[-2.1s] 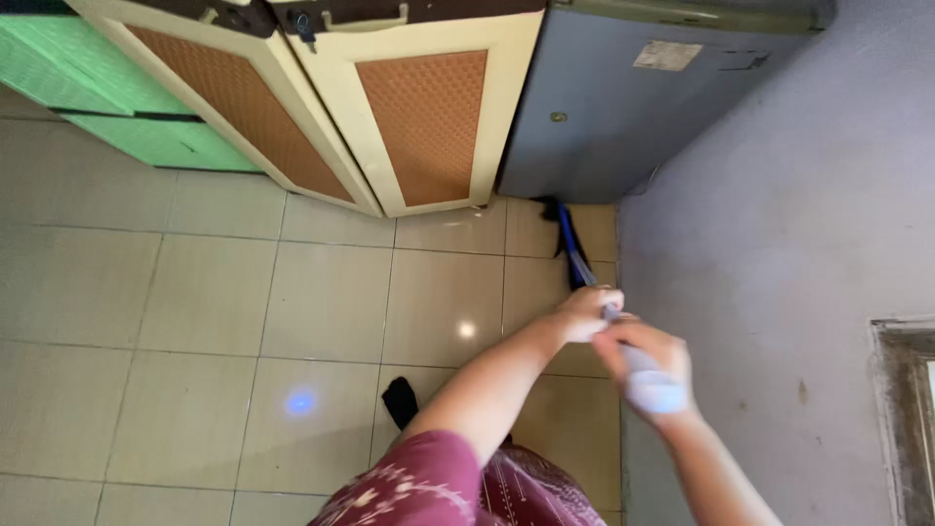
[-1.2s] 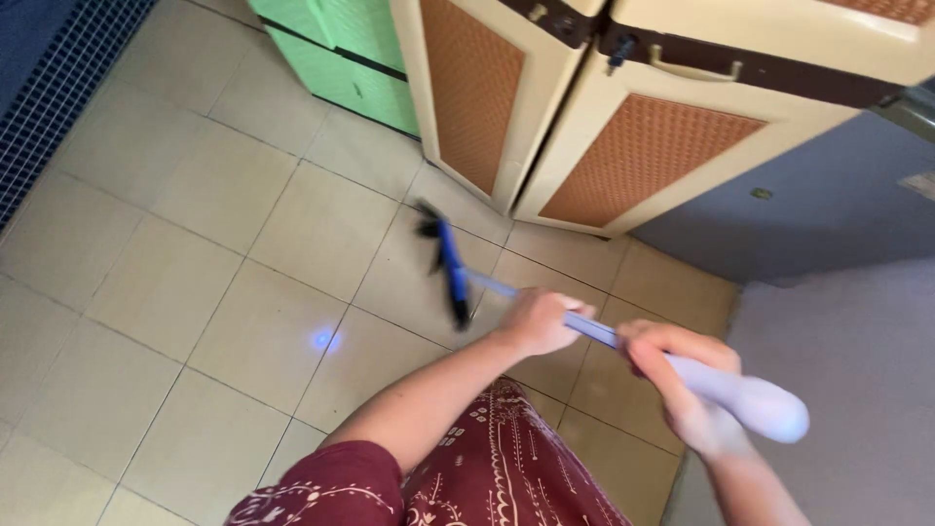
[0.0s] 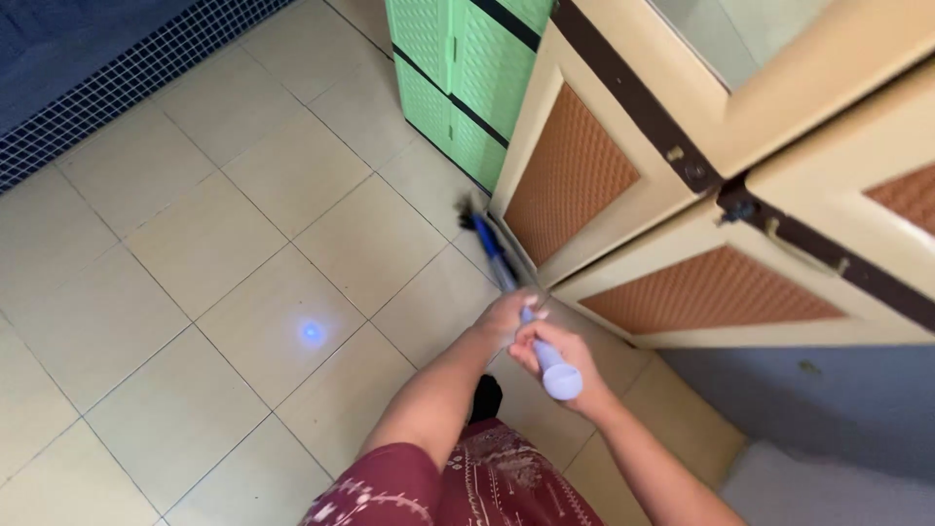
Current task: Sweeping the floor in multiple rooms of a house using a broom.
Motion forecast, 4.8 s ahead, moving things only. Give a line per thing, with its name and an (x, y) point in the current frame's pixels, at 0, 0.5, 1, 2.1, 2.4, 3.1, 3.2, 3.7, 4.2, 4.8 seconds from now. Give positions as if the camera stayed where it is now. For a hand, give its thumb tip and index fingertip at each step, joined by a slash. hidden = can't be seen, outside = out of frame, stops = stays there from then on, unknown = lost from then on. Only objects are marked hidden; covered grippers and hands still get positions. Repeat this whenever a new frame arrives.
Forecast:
blue broom with black bristles: (510, 286) (398, 345) (480, 229) (402, 161) (375, 146) (322, 121) (319, 105) (247, 157) (289, 55) (234, 112)
left hand: (543, 309)/(534, 315) (471, 337)/(456, 351) (514, 238)/(518, 243) (476, 163)/(470, 161) (439, 150)/(437, 142) (386, 107)/(389, 115) (385, 110)/(386, 115) (320, 159)/(319, 161) (363, 88)/(350, 90) (319, 108)/(312, 123)
right hand: (515, 352)/(527, 347) (494, 336)/(490, 337) (508, 244)/(510, 238) (469, 95)/(463, 115) (410, 104)/(414, 113) (355, 4)/(359, 29) (333, 46)/(339, 59) (282, 105)/(288, 120) (286, 57)/(298, 66) (280, 61)/(288, 78)

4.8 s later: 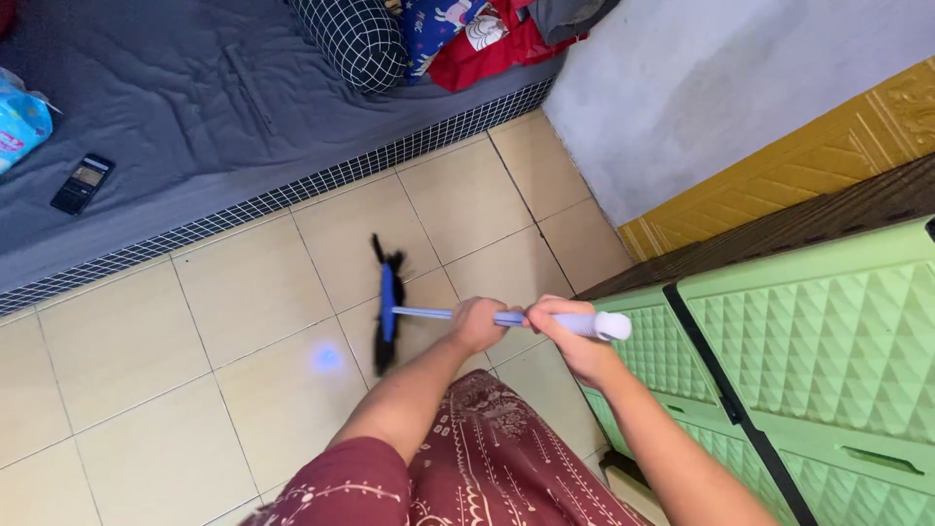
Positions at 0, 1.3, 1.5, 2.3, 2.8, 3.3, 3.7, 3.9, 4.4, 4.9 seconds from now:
blue broom with black bristles: (443, 314) (475, 319) (555, 254) (541, 224) (323, 283) (392, 258) (319, 273) (290, 279) (321, 261) (345, 368)
left hand: (517, 314)/(503, 323) (548, 320)/(541, 325) (621, 289)/(620, 283) (597, 268)/(583, 269) (396, 291)/(399, 289) (467, 274)/(461, 282) (400, 271)/(399, 272) (366, 271)/(363, 265) (368, 203)/(353, 210) (333, 312)/(342, 326)
right hand: (531, 318)/(528, 331) (603, 291)/(590, 299) (692, 255)/(671, 279) (578, 266)/(585, 266) (398, 273)/(401, 282) (412, 260)/(413, 265) (374, 248)/(382, 260) (346, 240)/(355, 251) (366, 148)/(372, 157) (326, 303)/(354, 287)

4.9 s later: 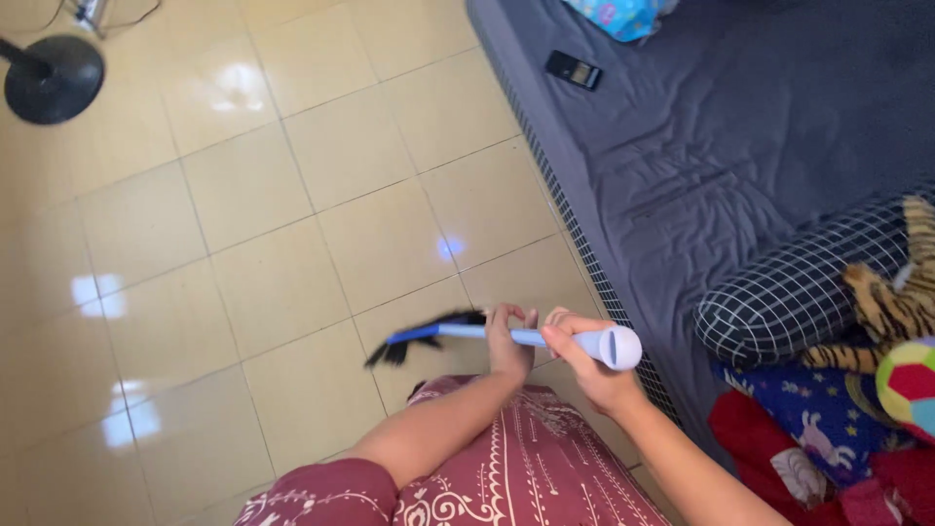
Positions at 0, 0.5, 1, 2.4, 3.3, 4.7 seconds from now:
blue broom with black bristles: (476, 332) (444, 254) (405, 370) (411, 243) (524, 278) (527, 161)
left hand: (533, 311)/(518, 318) (503, 265)/(486, 269) (460, 328)/(456, 334) (467, 247)/(458, 248) (602, 273)/(585, 289) (574, 205)/(581, 204)
right hand: (544, 330)/(561, 358) (514, 331)/(521, 324) (444, 317)/(453, 333) (468, 300)/(476, 295) (637, 286)/(643, 306) (606, 224)/(607, 228)

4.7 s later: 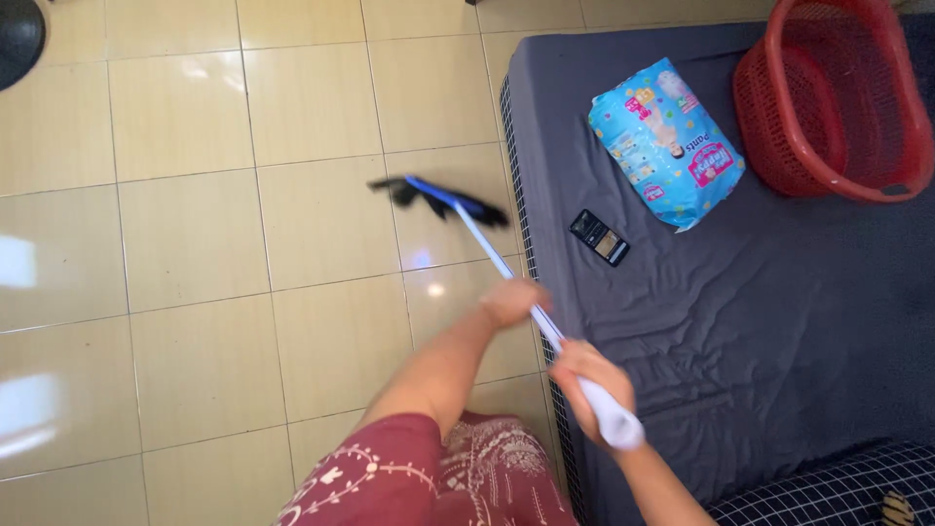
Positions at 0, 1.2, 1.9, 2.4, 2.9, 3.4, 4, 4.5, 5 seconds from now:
blue broom with black bristles: (500, 263) (508, 268) (458, 184) (273, 388) (184, 270) (120, 485) outside outside outside
left hand: (538, 307)/(545, 308) (572, 333)/(573, 328) (545, 222)/(534, 207) (323, 329)/(329, 346) (297, 217)/(292, 230) (210, 397)/(212, 405) (115, 173)/(111, 182) outside outside
right hand: (558, 370)/(558, 373) (617, 359)/(611, 369) (651, 202)/(625, 214) (310, 352)/(319, 354) (180, 261)/(204, 268) (95, 429)/(113, 421) outside outside outside

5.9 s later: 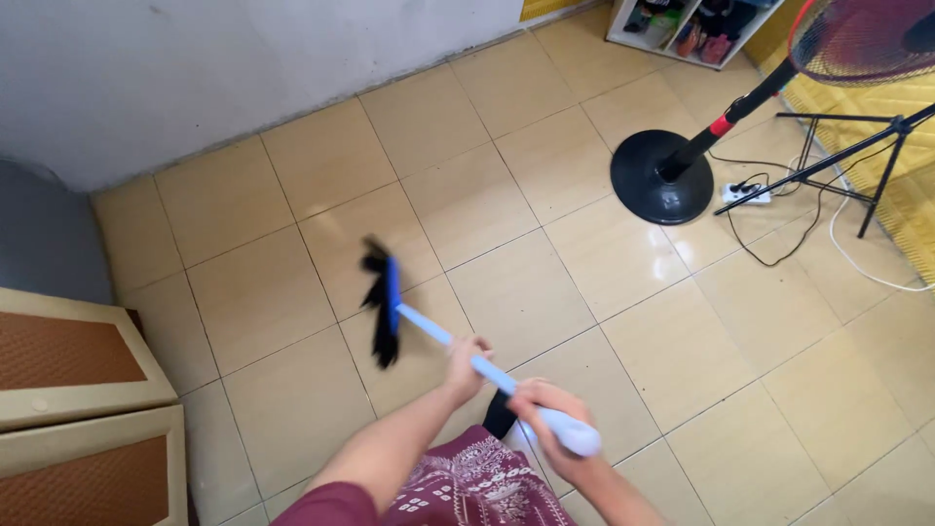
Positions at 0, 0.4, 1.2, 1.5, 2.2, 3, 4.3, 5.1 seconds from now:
blue broom with black bristles: (444, 338) (614, 340) (362, 210) (417, 180) (569, 206) (552, 152) (449, 51) outside
left hand: (488, 353)/(486, 351) (656, 395)/(635, 391) (409, 239)/(403, 240) (464, 226)/(462, 222) (611, 285)/(599, 286) (575, 211)/(569, 201) (471, 123)/(471, 122) (521, 37)/(522, 31)
right hand: (518, 404)/(516, 406) (656, 389)/(658, 393) (397, 212)/(398, 220) (471, 204)/(468, 210) (648, 212)/(644, 221) (610, 179)/(604, 185) (473, 36)/(473, 42) outside

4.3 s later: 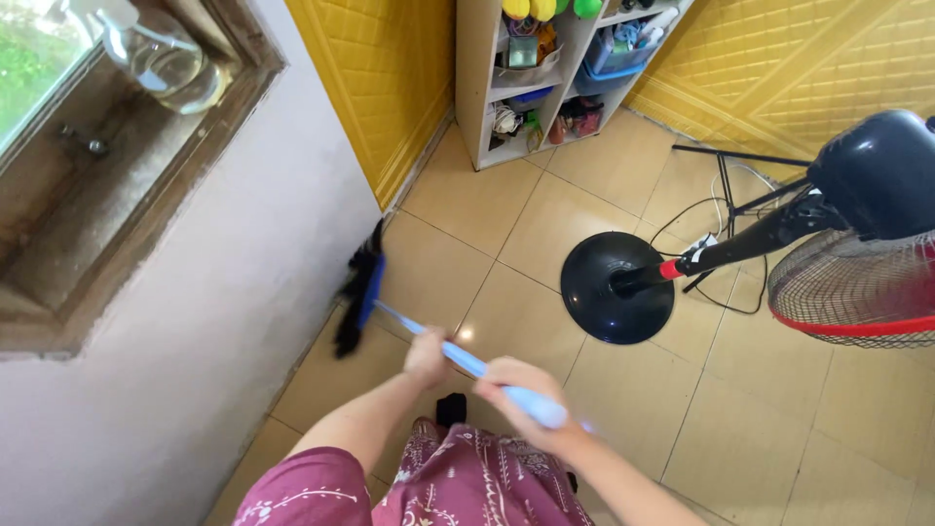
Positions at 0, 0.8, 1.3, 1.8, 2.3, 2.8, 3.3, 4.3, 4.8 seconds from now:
blue broom with black bristles: (415, 329) (436, 203) (528, 249) (556, 191) (572, 234) (644, 199) (640, 191) (596, 183) (600, 198)
left hand: (455, 350)/(452, 345) (470, 244)/(466, 234) (589, 298)/(576, 290) (566, 252)/(565, 238) (606, 315)/(602, 311) (617, 264)/(624, 251) (648, 280)/(638, 269) (583, 242)/(584, 225) (587, 272)/(581, 262)
right hand: (481, 395)/(481, 396) (476, 246)/(476, 246) (627, 273)/(620, 282) (584, 233)/(584, 228) (668, 268)/(669, 270) (574, 246)/(590, 243) (617, 264)/(635, 271) (558, 237)/(567, 235) (560, 238)/(568, 237)

